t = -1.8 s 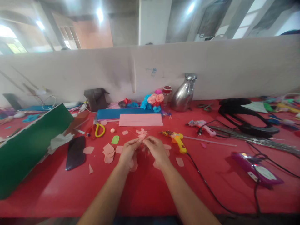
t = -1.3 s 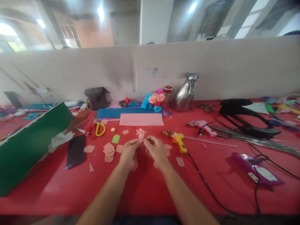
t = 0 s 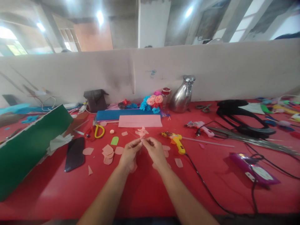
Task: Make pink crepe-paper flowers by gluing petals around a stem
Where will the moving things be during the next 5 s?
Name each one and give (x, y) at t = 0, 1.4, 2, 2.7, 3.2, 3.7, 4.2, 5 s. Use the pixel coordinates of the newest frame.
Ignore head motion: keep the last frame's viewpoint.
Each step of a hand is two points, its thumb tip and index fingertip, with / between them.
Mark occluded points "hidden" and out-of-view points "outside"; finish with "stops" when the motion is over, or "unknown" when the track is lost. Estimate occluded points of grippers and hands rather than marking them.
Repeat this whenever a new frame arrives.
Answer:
pink crepe-paper flower: (142, 133) (127, 131) (134, 131) (136, 132) (136, 132) (134, 131) (137, 137) (147, 150)
left hand: (144, 143)/(144, 138) (129, 137)/(126, 135) (135, 140)/(133, 137) (135, 139)/(133, 138) (136, 136)/(134, 138) (134, 135)/(132, 139) (139, 140)/(136, 143) (145, 151)/(144, 151)
right hand: (142, 139)/(143, 143) (153, 142)/(148, 139) (145, 139)/(142, 139) (145, 139)/(141, 136) (145, 139)/(141, 137) (147, 140)/(145, 141) (148, 143)/(146, 145) (147, 142)/(148, 147)

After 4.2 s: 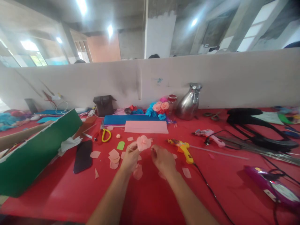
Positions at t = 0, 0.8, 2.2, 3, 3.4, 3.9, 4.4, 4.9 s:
pink crepe-paper flower: (143, 143) (153, 157) (145, 138) (144, 141) (145, 142) (145, 147) (145, 148) (143, 151)
left hand: (145, 146)/(143, 149) (151, 158)/(151, 158) (146, 144)/(146, 142) (144, 144)/(143, 144) (146, 146)/(145, 142) (144, 152)/(145, 144) (138, 143)/(140, 141) (139, 143)/(139, 146)
right hand: (154, 150)/(152, 151) (154, 148)/(154, 154) (147, 148)/(146, 144) (149, 149)/(147, 148) (146, 150)/(145, 148) (147, 150)/(143, 147) (148, 149)/(143, 149) (147, 151)/(142, 152)

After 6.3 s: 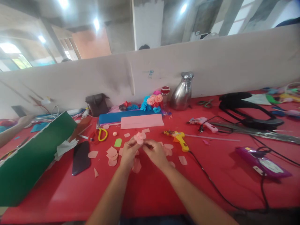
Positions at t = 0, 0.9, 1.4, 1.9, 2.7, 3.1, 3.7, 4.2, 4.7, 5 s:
pink crepe-paper flower: (140, 138) (143, 142) (145, 142) (141, 139) (139, 138) (136, 138) (139, 139) (134, 135) (133, 133) (133, 132)
left hand: (143, 142)/(144, 138) (141, 143)/(145, 145) (142, 145)/(147, 142) (142, 142)/(142, 141) (142, 141)/(143, 139) (140, 141)/(141, 143) (143, 141)/(145, 144) (139, 139)/(139, 138) (137, 138)/(138, 139) (137, 138)/(136, 139)
right hand: (142, 144)/(139, 145) (149, 140)/(146, 139) (151, 136)/(149, 139) (148, 137)/(147, 140) (142, 144)/(140, 144) (147, 142)/(142, 140) (145, 143)/(141, 149) (146, 146)/(141, 147) (156, 137)/(152, 137) (188, 127)/(184, 124)

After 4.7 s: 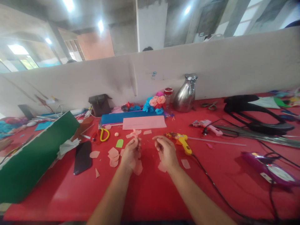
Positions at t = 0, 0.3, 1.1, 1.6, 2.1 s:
yellow hot glue gun: (182, 141) (182, 141) (182, 140) (185, 127) (184, 133)
left hand: (139, 139)/(139, 140) (139, 139)/(138, 140) (139, 139)/(139, 141) (136, 137)/(135, 140) (135, 142)/(133, 141)
right hand: (158, 139)/(155, 139) (192, 130)/(188, 126) (180, 141)/(186, 147) (180, 128)/(181, 131) (178, 132)/(179, 134)

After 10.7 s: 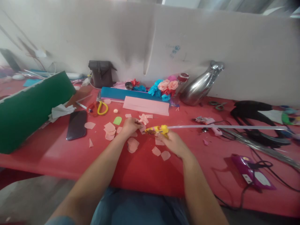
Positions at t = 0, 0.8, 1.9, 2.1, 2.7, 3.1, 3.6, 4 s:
yellow hot glue gun: (161, 131) (161, 130) (165, 129) (167, 128) (162, 130) (162, 130) (164, 129) (182, 127)
right hand: (157, 134)/(156, 135) (159, 134)/(158, 133) (163, 131)/(162, 134) (164, 130)/(163, 133) (160, 132)/(160, 136) (159, 133)/(159, 135) (162, 132)/(162, 134) (176, 124)/(174, 130)

